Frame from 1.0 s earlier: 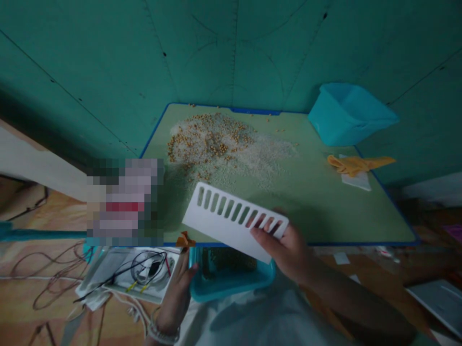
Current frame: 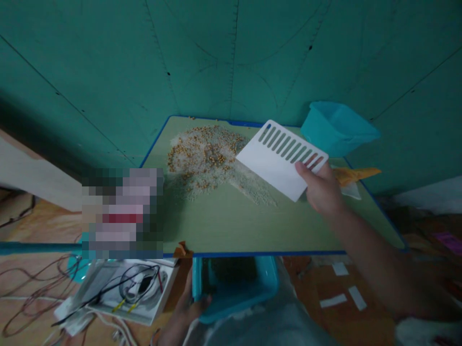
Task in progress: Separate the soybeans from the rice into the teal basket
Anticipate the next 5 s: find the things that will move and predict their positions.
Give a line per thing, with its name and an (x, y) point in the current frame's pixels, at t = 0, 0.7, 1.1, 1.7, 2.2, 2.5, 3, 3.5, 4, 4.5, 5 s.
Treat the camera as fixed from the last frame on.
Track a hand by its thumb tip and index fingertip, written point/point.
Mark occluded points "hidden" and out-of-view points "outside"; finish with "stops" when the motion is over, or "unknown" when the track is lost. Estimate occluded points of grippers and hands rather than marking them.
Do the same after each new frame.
white slotted plastic scraper: (282, 160) (266, 169) (255, 178) (254, 189) (256, 194) (252, 210) (263, 181) (280, 167) (279, 171) (281, 176) (274, 181)
shallow teal basket with soybeans: (235, 284) (236, 282) (230, 283) (229, 280) (227, 277) (229, 277) (233, 277) stops
left hand: (204, 293)/(206, 265) (202, 279)/(205, 268) (197, 275)/(195, 260) (194, 270)/(196, 260) (191, 267)/(190, 258) (193, 267)/(193, 255) (198, 265)/(199, 253) (201, 264)/(202, 255) stops
right hand: (294, 164)/(298, 156) (282, 163)/(282, 160) (272, 172)/(270, 170) (270, 179)/(268, 178) (273, 182)/(270, 180) (267, 206)/(265, 199) (282, 180)/(282, 174) (293, 161)/(295, 156) (292, 164)/(294, 158) (293, 168)/(294, 162) (288, 174)/(288, 169)

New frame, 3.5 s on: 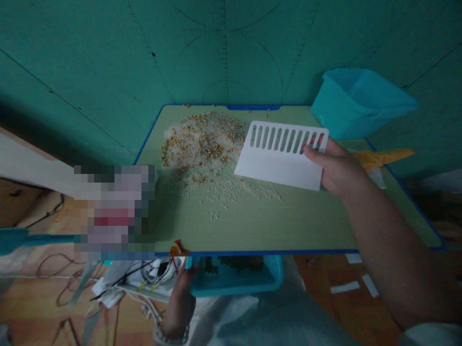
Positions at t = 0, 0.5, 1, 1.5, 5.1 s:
white slotted plastic scraper: (283, 155) (281, 160) (285, 166) (275, 173) (246, 147)
pile of mixed soybeans and rice: (204, 145) (204, 145) (204, 145) (204, 145) (193, 147)
right hand: (299, 147)/(302, 141) (297, 152)/(301, 144) (299, 155)/(300, 149) (291, 164)/(293, 158) (255, 156)/(259, 147)

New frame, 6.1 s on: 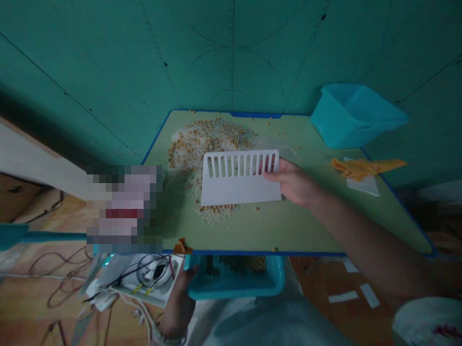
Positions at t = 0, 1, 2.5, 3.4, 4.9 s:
white slotted plastic scraper: (241, 178) (370, 222) (299, 192) (245, 171) (238, 203)
shallow teal basket with soybeans: (235, 274) (274, 269) (245, 267) (234, 270) (233, 269)
left hand: (198, 263)/(203, 251) (240, 253)/(242, 246) (211, 253)/(214, 242) (198, 259)/(202, 246) (197, 257)/(198, 248)
right hand: (261, 175)/(260, 167) (397, 239)/(403, 236) (321, 194)/(322, 183) (266, 172)/(269, 162) (259, 199)/(257, 189)

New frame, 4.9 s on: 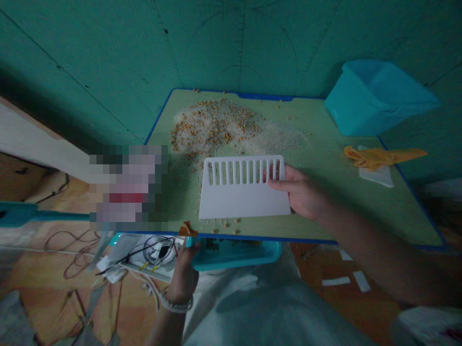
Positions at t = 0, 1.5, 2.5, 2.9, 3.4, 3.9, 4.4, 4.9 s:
white slotted plastic scraper: (244, 187) (244, 192) (253, 176) (249, 187) (248, 187) (243, 195) stops
right hand: (266, 184)/(265, 174) (268, 190)/(268, 181) (273, 175)/(274, 166) (270, 183)/(269, 175) (271, 185)/(270, 177) (265, 194)/(264, 187) stops

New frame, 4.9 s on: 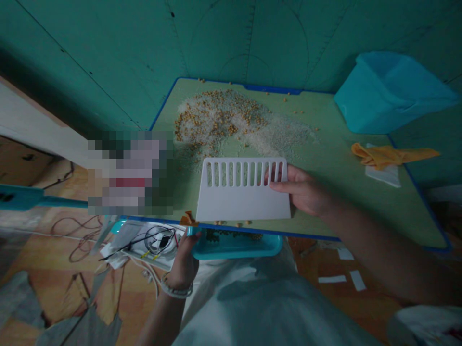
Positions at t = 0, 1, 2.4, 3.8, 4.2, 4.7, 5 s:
white slotted plastic scraper: (245, 188) (242, 209) (248, 189) (250, 192) (255, 194) (241, 209) (259, 203)
right hand: (267, 188)/(267, 180) (267, 200)/(263, 192) (271, 187)/(270, 179) (276, 189)/(274, 181) (279, 207)/(274, 203) (261, 232)/(255, 231) (277, 223)/(270, 223)

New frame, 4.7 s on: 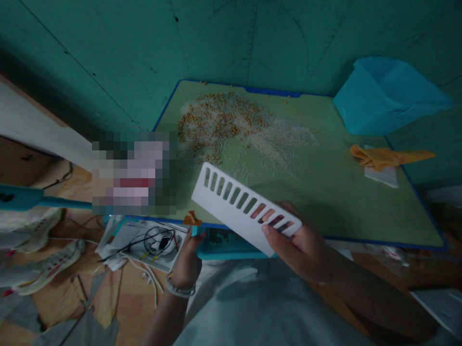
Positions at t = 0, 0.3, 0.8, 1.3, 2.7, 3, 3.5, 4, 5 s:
white slotted plastic scraper: (244, 209) (261, 202) (295, 175) (258, 149) (234, 151) (233, 161) (239, 175) (246, 189) (254, 199)
shallow teal basket with soybeans: (235, 245) (239, 243) (238, 243) (234, 245) (231, 245) (231, 245) (232, 244) (238, 244) (257, 246)
left hand: (205, 230)/(207, 217) (205, 230)/(207, 218) (205, 231)/(206, 217) (199, 233)/(199, 220) (196, 233)/(196, 214) (194, 235)/(195, 215) (196, 235)/(198, 216) (203, 233)/(206, 220) (223, 231)/(225, 225)
right hand: (264, 230)/(258, 230) (280, 221)/(273, 221) (312, 186)/(310, 182) (277, 153)/(280, 146) (252, 147)/(253, 131) (252, 156)/(253, 141) (258, 170)/(259, 155) (269, 184)/(270, 171) (280, 197)/(278, 188)

